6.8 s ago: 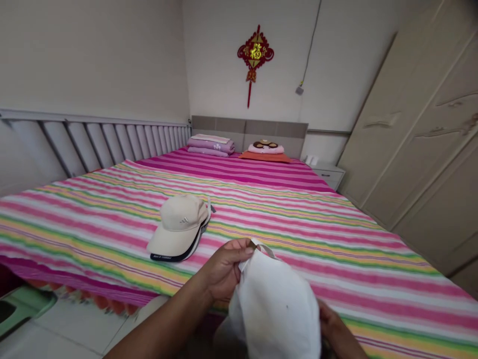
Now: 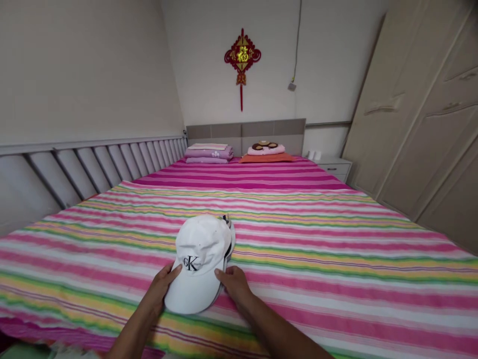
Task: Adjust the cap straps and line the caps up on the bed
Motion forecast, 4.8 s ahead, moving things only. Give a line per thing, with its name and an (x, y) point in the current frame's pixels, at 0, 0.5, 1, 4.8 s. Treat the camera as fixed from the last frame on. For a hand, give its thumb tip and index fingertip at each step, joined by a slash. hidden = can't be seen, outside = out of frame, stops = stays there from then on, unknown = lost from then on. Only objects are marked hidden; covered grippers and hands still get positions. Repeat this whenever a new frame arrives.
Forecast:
left hand: (184, 267)/(184, 263) (178, 276)/(177, 273) (256, 342)/outside (183, 297)/(174, 299)

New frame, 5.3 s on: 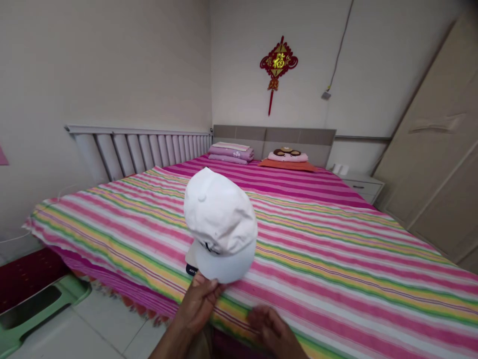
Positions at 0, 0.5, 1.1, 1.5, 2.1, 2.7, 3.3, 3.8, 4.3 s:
white CK baseball cap: (221, 225) (278, 315) (291, 330) outside outside outside outside outside outside
left hand: (218, 279)/(214, 259) (228, 293)/(241, 292) (243, 272)/(250, 264) (262, 284)/(260, 279) (272, 296)/(267, 292) (284, 318)/(283, 293) (272, 292)/(273, 283) (269, 294)/(270, 283) (279, 316)/(276, 295)
right hand: (258, 319)/(251, 309) (308, 313)/(291, 276) (334, 340)/(316, 316) (367, 353)/(330, 345) (313, 314)/(311, 310) (287, 298)/(289, 309) (301, 289)/(301, 320) (295, 306)/(304, 352) (288, 308)/(290, 327)

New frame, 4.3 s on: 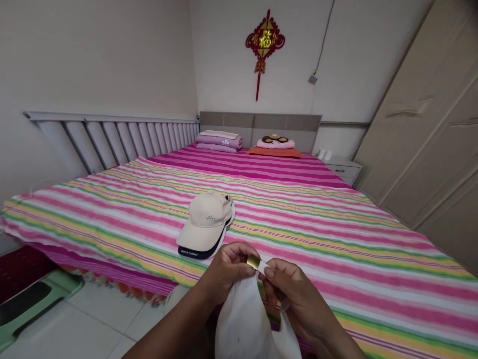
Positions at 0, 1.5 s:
white CK baseball cap: (250, 321) (256, 340)

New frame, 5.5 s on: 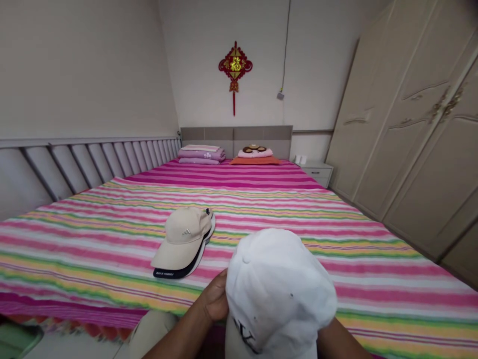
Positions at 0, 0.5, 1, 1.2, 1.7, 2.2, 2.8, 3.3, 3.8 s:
white CK baseball cap: (278, 296) (281, 299) (270, 288) (277, 288) (280, 290) (278, 296) (289, 294) (275, 291) (275, 292)
left hand: (242, 273)/(251, 280) (250, 277)/(260, 279) (245, 274)/(258, 274) (248, 268)/(258, 268) (245, 254)/(268, 262) (247, 253)/(270, 252) (240, 264)/(263, 265) unknown

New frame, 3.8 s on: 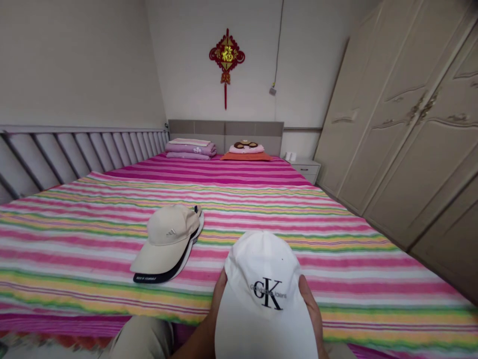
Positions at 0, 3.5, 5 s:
white CK baseball cap: (264, 294) (293, 283) (314, 239)
left hand: (239, 261)/(261, 263) (258, 246)/(299, 263) (262, 271)/(268, 277)

